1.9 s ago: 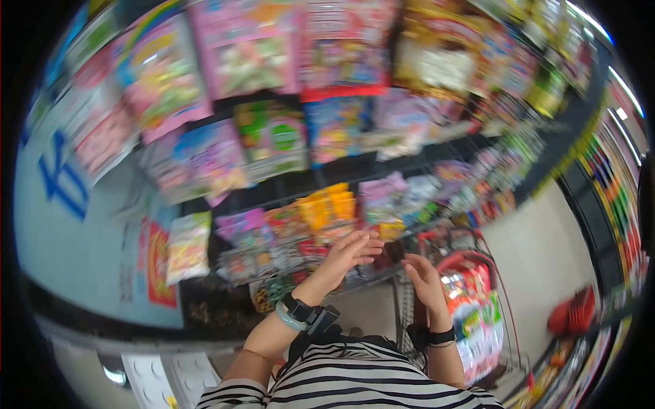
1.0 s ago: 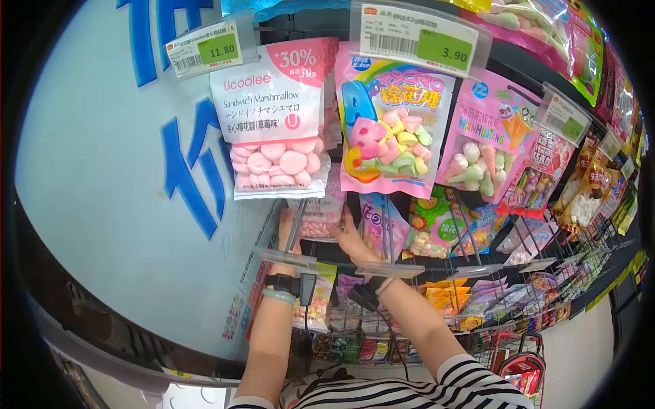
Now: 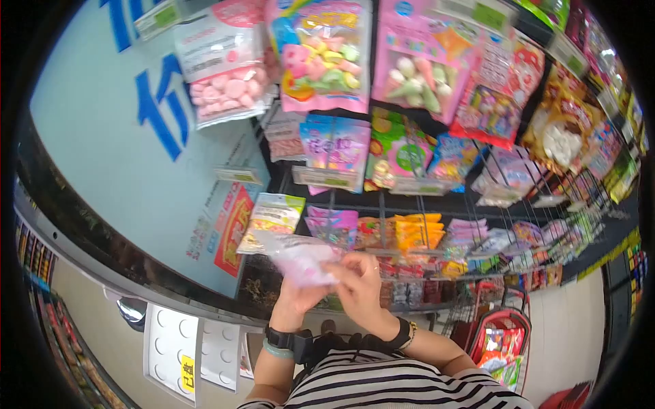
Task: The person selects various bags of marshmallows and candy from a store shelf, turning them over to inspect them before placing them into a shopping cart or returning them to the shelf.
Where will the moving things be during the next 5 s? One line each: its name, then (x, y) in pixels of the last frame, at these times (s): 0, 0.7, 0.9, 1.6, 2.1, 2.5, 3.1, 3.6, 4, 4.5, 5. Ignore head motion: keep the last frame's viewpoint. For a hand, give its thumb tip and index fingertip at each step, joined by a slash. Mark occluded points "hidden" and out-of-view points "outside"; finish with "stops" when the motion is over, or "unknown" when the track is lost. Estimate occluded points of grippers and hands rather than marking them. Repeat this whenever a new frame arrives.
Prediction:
white and pink Ucoolee marshmallow bag: (302, 260) (468, 309) (491, 314) (512, 382) (517, 385) hidden hidden hidden hidden hidden hidden
white and pink Ucoolee marshmallow bag: (285, 135) (285, 135) (285, 135) (285, 135) (285, 135) (285, 135) (285, 132) (258, 165) (251, 224) (350, 299) (436, 320)
left hand: (303, 254)/(324, 248) (431, 287)/(435, 278) (453, 284)/(456, 278) (512, 334)/(506, 347) (453, 273)/(461, 279) (291, 214)/(299, 211) (257, 132)/(264, 128) (242, 166)/(246, 162) (231, 221)/(238, 214) (354, 311)/(347, 283) (430, 311)/(434, 294)
right hand: (338, 281)/(331, 263) (496, 325)/(492, 311) (509, 333)/(507, 319) (493, 404)/(496, 407) (488, 327)/(494, 321) (352, 243)/(349, 230) (286, 152)/(308, 132) (272, 171)/(277, 163) (270, 231)/(277, 216) (362, 344)/(364, 324) (482, 324)/(490, 304)

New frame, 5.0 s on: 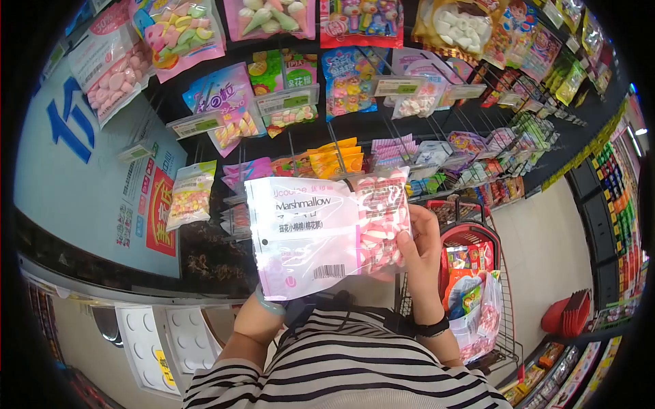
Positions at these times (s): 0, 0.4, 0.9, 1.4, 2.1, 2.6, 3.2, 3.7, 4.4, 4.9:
white and pink Ucoolee marshmallow bag: (327, 234) (312, 233) (244, 180) (150, 182) (135, 162) (146, 170) (139, 159) (141, 154) (170, 114) (177, 108)
left hand: (334, 230)/(340, 211) (322, 221)/(342, 209) (201, 190)/(206, 174) (153, 170)/(152, 172) (146, 163)/(140, 166) (154, 166)/(149, 163) (145, 154)/(142, 149) (144, 143)/(144, 135) (183, 134)/(179, 119) (197, 123)/(185, 107)
right hand: (400, 232)/(408, 208) (369, 258)/(404, 208) (286, 189)/(285, 172) (185, 180)/(185, 179) (172, 166)/(175, 163) (177, 169)/(181, 169) (171, 157)/(175, 157) (173, 154)/(175, 155) (186, 111)/(200, 120) (213, 163)/(209, 165)

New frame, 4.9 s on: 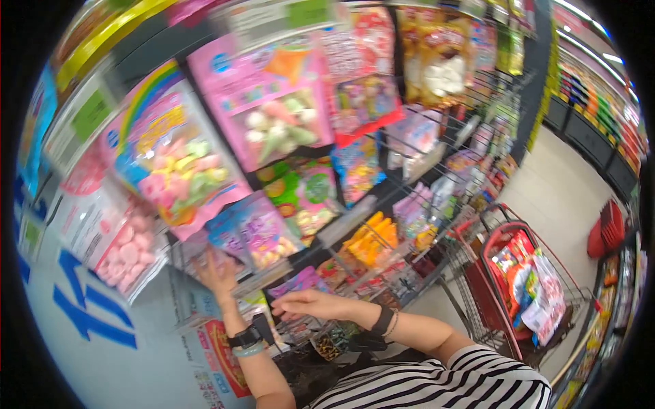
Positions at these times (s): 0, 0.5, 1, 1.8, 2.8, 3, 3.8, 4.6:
white and pink Ucoolee marshmallow bag: (548, 286) (548, 286) (548, 286) (554, 283) (528, 249) (525, 254) (530, 235) (514, 237)
left hand: (228, 261)/(207, 249) (344, 305)/(325, 297) (519, 287)/(517, 282) (532, 295)/(528, 295) (542, 248)/(537, 237) (538, 253)/(532, 242) (555, 280)/(528, 237) (516, 266)/(514, 256)
right hand: (285, 304)/(275, 304) (512, 271)/(506, 270) (547, 305)/(557, 299) (547, 285)/(556, 276) (559, 285)/(549, 275) (548, 290)/(543, 278) (539, 284)/(547, 260) (553, 282)/(553, 265)

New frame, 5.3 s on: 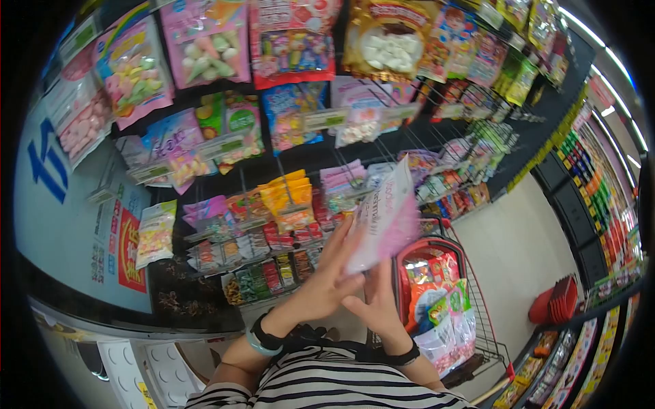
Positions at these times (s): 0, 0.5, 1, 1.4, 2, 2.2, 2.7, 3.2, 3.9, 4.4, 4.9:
white and pink Ucoolee marshmallow bag: (384, 220) (181, 232) (131, 216) (123, 210) (123, 205) (128, 198) (142, 166) hidden hidden hidden (141, 163)
white and pink Ucoolee marshmallow bag: (442, 348) (442, 348) (442, 348) (442, 348) (442, 348) (442, 348) (442, 348) (442, 348) (444, 352) (459, 323) (309, 245)
left hand: (360, 273)/(359, 231) (164, 208)/(156, 189) (121, 203)/(120, 203) (111, 203)/(108, 199) (111, 195)/(108, 189) (111, 191)/(94, 175) (112, 197)/(109, 186) (247, 225)/(251, 228) (425, 343)/(418, 342) (443, 298)/(449, 281) (303, 243)/(302, 211)
right hand: (345, 295)/(374, 240) (215, 232)/(213, 237) (146, 214)/(148, 214) (134, 209)/(137, 208) (134, 204)/(137, 203) (139, 193)/(143, 194) (150, 180)/(157, 176) (286, 232)/(284, 227) (418, 360)/(445, 359) (456, 334)/(460, 326) (336, 249)/(338, 240)

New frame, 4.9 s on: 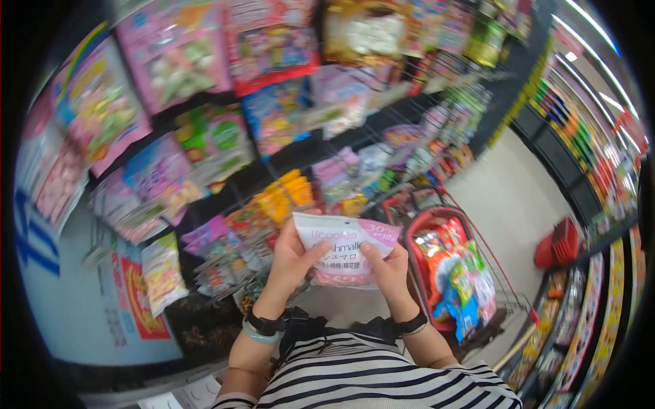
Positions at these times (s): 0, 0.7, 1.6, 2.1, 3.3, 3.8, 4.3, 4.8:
white and pink Ucoolee marshmallow bag: (344, 251) (130, 273) (119, 251) (124, 238) hidden hidden hidden (129, 211)
white and pink Ucoolee marshmallow bag: (484, 291) (484, 291) (484, 291) (484, 291) (484, 291) (489, 293) (500, 273) (367, 228)
left hand: (334, 249)/(323, 216) (131, 263)/(130, 260) (104, 247)/(103, 246) (105, 231)/(96, 226) (404, 273)/(407, 269) (434, 296)/(433, 294) (465, 282)/(467, 253) (353, 266)/(346, 235)
right hand: (364, 246)/(363, 236) (141, 254)/(142, 252) (118, 234)/(122, 238) (119, 220)/(123, 225) (437, 286)/(437, 285) (471, 301)/(476, 296) (513, 286)/(526, 275) (375, 258)/(375, 234)

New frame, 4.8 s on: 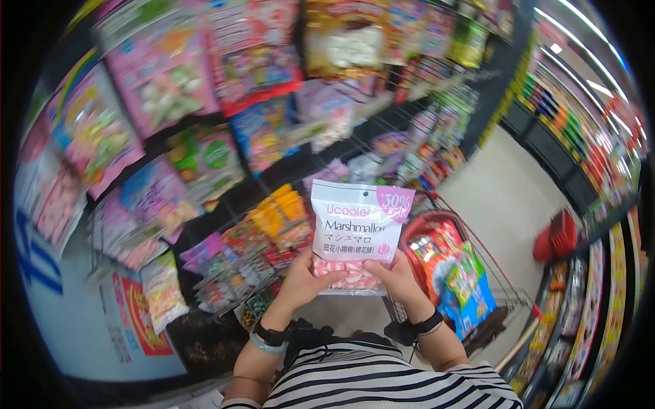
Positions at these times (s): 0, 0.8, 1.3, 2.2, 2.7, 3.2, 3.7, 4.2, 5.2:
white and pink Ucoolee marshmallow bag: (356, 238) (148, 294) (131, 276) (131, 250) stops
green marshmallow bag with a pink flower: (466, 274) (466, 274) (466, 274) (466, 274) (466, 274) (466, 276) (473, 270) (404, 242) (308, 241)
left hand: (344, 275)/(336, 246) (128, 283)/(127, 282) (106, 269)/(103, 270) (119, 273)/(109, 270) (262, 245)/(266, 246) (429, 314)/(431, 309) (415, 305)/(414, 298) (384, 251)/(389, 247) (334, 241)/(354, 258)
right hand: (365, 266)/(365, 243) (168, 300)/(163, 288) (141, 287)/(137, 273) (151, 261)/(149, 244) (320, 251)/(320, 245) (450, 305)/(470, 297) (468, 284)/(476, 278) (435, 282)/(429, 267) (345, 331)/(327, 306)

